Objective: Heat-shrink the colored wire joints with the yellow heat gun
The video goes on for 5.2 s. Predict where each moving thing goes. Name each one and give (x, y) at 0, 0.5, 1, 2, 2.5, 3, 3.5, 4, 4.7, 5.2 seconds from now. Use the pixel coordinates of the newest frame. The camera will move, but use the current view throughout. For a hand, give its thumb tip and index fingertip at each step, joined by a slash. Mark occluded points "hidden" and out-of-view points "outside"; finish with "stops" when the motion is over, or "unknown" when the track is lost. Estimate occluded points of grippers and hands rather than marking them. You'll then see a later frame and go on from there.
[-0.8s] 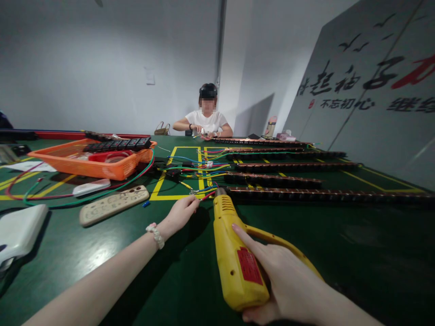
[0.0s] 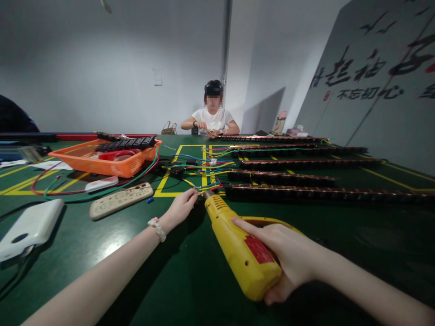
yellow heat gun: (241, 247) (256, 242) (238, 252) (239, 245) (233, 251) (233, 251) (246, 242) (253, 241) (232, 247) (231, 250)
right hand: (268, 300)/(232, 218) (281, 295)/(249, 215) (263, 311)/(231, 223) (251, 309)/(236, 218) (257, 307)/(225, 222) (257, 307)/(225, 222) (266, 299)/(238, 217) (273, 295)/(250, 216) (251, 305)/(230, 221) (250, 312)/(226, 222)

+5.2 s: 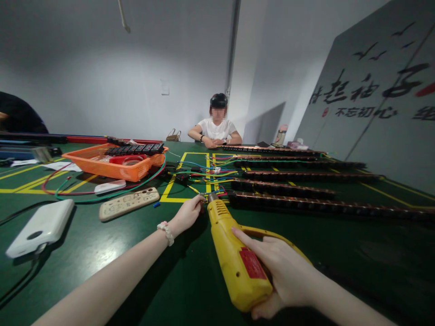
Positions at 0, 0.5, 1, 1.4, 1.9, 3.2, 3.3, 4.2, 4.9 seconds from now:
yellow heat gun: (237, 256) (250, 250) (241, 253) (233, 259) (249, 251) (236, 259) (237, 258) (245, 256) (237, 265)
right hand: (255, 319)/(232, 229) (266, 307)/(246, 224) (256, 314)/(238, 226) (253, 320)/(227, 229) (269, 307)/(246, 223) (252, 325)/(230, 231) (255, 323)/(231, 230) (259, 316)/(238, 229) outside/(230, 232)

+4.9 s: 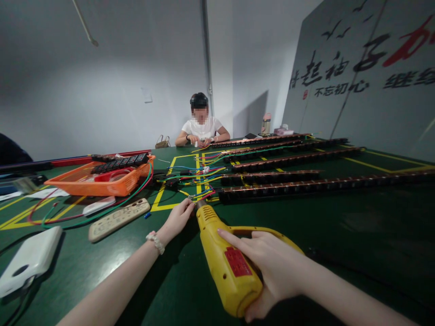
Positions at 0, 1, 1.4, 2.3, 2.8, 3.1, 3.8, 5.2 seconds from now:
yellow heat gun: (226, 260) (239, 243) (228, 260) (228, 260) (228, 260) (229, 261) (228, 258) (242, 241)
right hand: (250, 324)/(218, 229) (257, 297)/(231, 219) (251, 321)/(219, 231) (249, 323)/(218, 231) (249, 325)/(218, 232) (249, 325)/(218, 232) outside/(219, 231) (224, 202)/(225, 215)

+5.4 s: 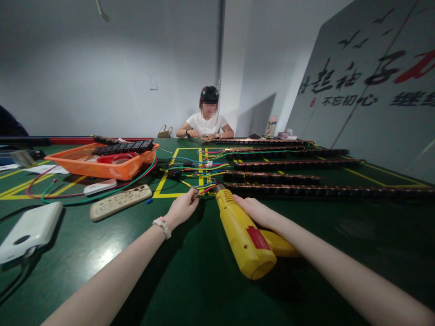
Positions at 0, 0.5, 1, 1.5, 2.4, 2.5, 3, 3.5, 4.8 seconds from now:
yellow heat gun: (245, 235) (246, 235) (246, 236) (246, 237) (233, 236) (230, 237) (225, 238) (224, 238) (240, 234)
right hand: (233, 194)/(236, 214) (242, 203)/(242, 214) unknown

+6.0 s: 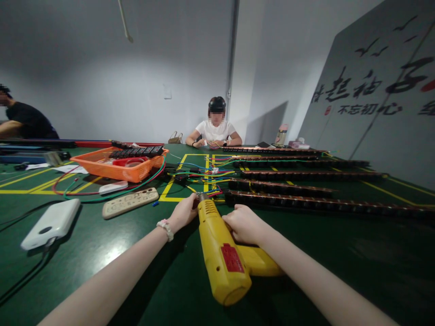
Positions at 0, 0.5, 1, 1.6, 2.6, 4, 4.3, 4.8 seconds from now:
yellow heat gun: (224, 253) (232, 251) (246, 245) (234, 252) (225, 255) (244, 246) stops
right hand: (230, 230)/(229, 229) (240, 229)/(235, 228) (254, 224)/(247, 225) (244, 227)/(238, 227) (233, 232)/(230, 232) (254, 227)/(249, 229) (253, 228)/(248, 231) (250, 227)/(247, 231)

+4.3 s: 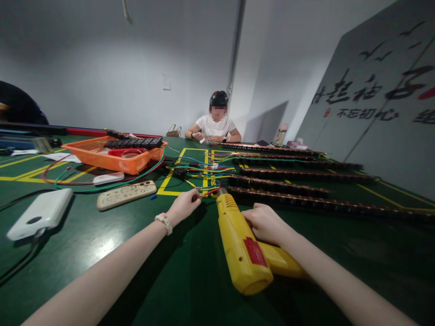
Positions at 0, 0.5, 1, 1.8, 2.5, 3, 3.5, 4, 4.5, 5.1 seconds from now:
yellow heat gun: (243, 245) (242, 245) (232, 252) (228, 249) (233, 251) (243, 243) (243, 244) (226, 252) (220, 252) (241, 242)
right hand: (252, 224)/(247, 227) (250, 224)/(246, 227) (239, 228)/(237, 229) (236, 228)/(234, 228) (242, 229)/(240, 229) (253, 224)/(251, 226) (252, 223)/(250, 225) (234, 229)/(232, 228) (232, 231)/(229, 228) (253, 224)/(249, 225)

